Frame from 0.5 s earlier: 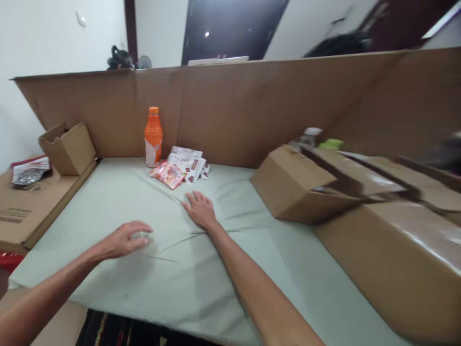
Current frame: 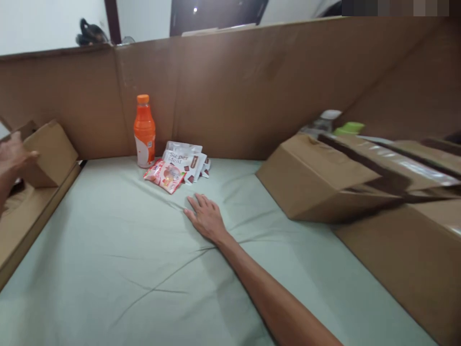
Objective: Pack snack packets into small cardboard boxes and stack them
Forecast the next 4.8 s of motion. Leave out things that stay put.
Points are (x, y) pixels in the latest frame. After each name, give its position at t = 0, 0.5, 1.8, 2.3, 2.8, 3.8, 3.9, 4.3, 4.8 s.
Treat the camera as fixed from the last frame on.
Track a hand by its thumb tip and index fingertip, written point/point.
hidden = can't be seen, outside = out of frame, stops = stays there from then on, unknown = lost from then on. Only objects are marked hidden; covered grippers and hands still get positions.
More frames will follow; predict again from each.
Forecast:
small cardboard box with torn flaps: (56, 196) (110, 250) hidden hidden hidden (168, 269) (168, 266) (173, 250) (185, 251)
white Super Meal pouch: (186, 162) (186, 162) (183, 158) (177, 160) (292, 121) (159, 253) (159, 253) (166, 260) (166, 260)
right hand: (186, 209)/(187, 199) (188, 200)/(189, 196) (194, 159)/(198, 149) (184, 168)/(185, 165) (290, 154)/(305, 146) (198, 265)/(194, 278) (200, 275)/(187, 281) (197, 169)/(195, 171) (165, 180)/(167, 180)

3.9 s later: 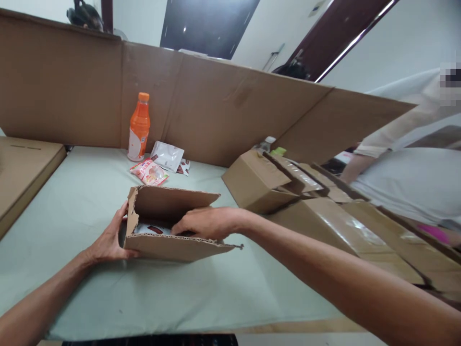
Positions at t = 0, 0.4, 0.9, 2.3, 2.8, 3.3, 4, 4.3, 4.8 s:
pink snack packet: (149, 173) (149, 173) (153, 174) (155, 218) stops
silver-white snack pouch: (168, 156) (168, 156) (168, 156) (168, 156) (168, 156) (166, 160) (200, 206) (179, 226) (169, 219)
left hand: (139, 256)/(128, 199) (136, 257)/(127, 203) (137, 257)/(127, 205) (138, 256)/(130, 203) (137, 256)/(125, 206) (133, 265)/(125, 211) (138, 258)/(129, 203) (138, 257)/(128, 203) (138, 254)/(129, 203)
right hand: (188, 243)/(176, 250) (192, 161)/(188, 163) (155, 173)/(156, 173) (176, 219)/(177, 227) (191, 159)/(185, 159) (172, 161)/(174, 158) (232, 205)/(224, 205) (204, 225)/(195, 230) (201, 214)/(179, 224)

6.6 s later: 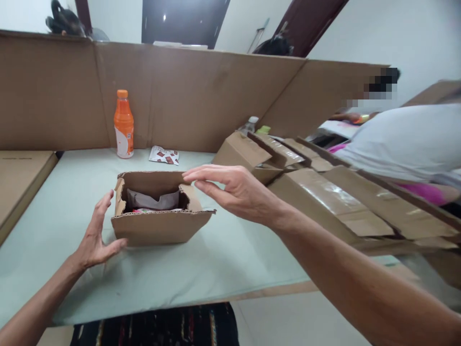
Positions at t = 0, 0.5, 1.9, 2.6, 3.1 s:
small cardboard box with torn flaps: (158, 211) (164, 213) (299, 223) (290, 208) (290, 208)
left hand: (126, 238)/(110, 195) (129, 211)/(118, 181) (249, 198)/(243, 177) (167, 248)/(167, 226) (170, 272)/(167, 241)
right hand: (192, 182)/(179, 186) (196, 184)/(187, 160) (305, 237)/(308, 225) (228, 223)/(226, 205) (182, 234)/(177, 219)

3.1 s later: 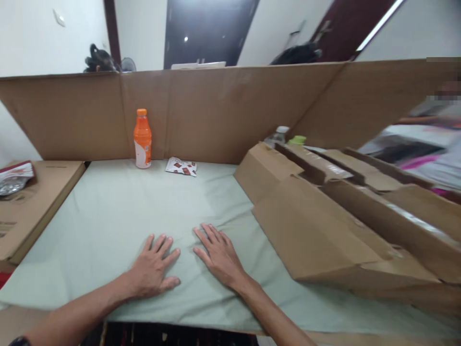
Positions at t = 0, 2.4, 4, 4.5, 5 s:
small cardboard box with torn flaps: (317, 235) (287, 218) (202, 255) (198, 259) (201, 254)
pink snack packet: (154, 217) (154, 217) (154, 217) (179, 252) (206, 152)
silver-white snack pouch: (168, 204) (168, 204) (183, 237) (181, 243) (231, 128)
right hand: (197, 246)/(193, 230) (301, 229)/(290, 228) (211, 243)/(207, 251) (201, 248)/(203, 257) (213, 156)/(220, 165)

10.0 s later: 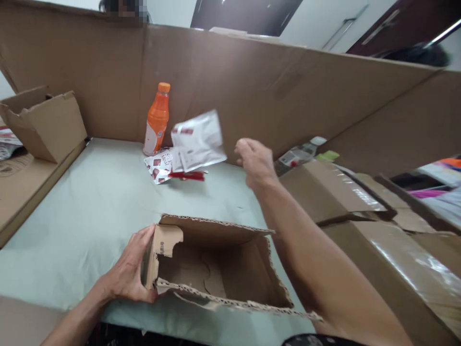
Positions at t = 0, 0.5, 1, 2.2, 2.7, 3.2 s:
small plain cardboard box: (216, 267) (82, 208) hidden hidden hidden hidden
long taped cardboard box: (389, 269) (389, 269) (389, 269) (420, 277) (410, 278) (234, 299)
white snack pouch with red label: (198, 142) (157, 166) stops
left hand: (156, 294)/(152, 227) (60, 255)/(19, 213) unknown
right hand: (233, 142)/(230, 149) (208, 221)/(205, 220) (205, 221)/(201, 220) (378, 249)/(393, 243) (385, 253)/(394, 248) (273, 328)/(237, 297)

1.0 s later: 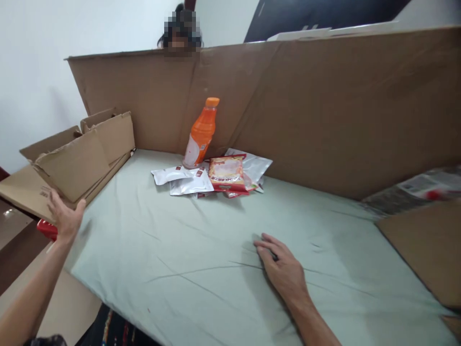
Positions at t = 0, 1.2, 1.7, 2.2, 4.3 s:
long taped cardboard box: (429, 255) outside outside (280, 340) (169, 149)
right hand: (259, 247)/(253, 245) outside outside outside outside

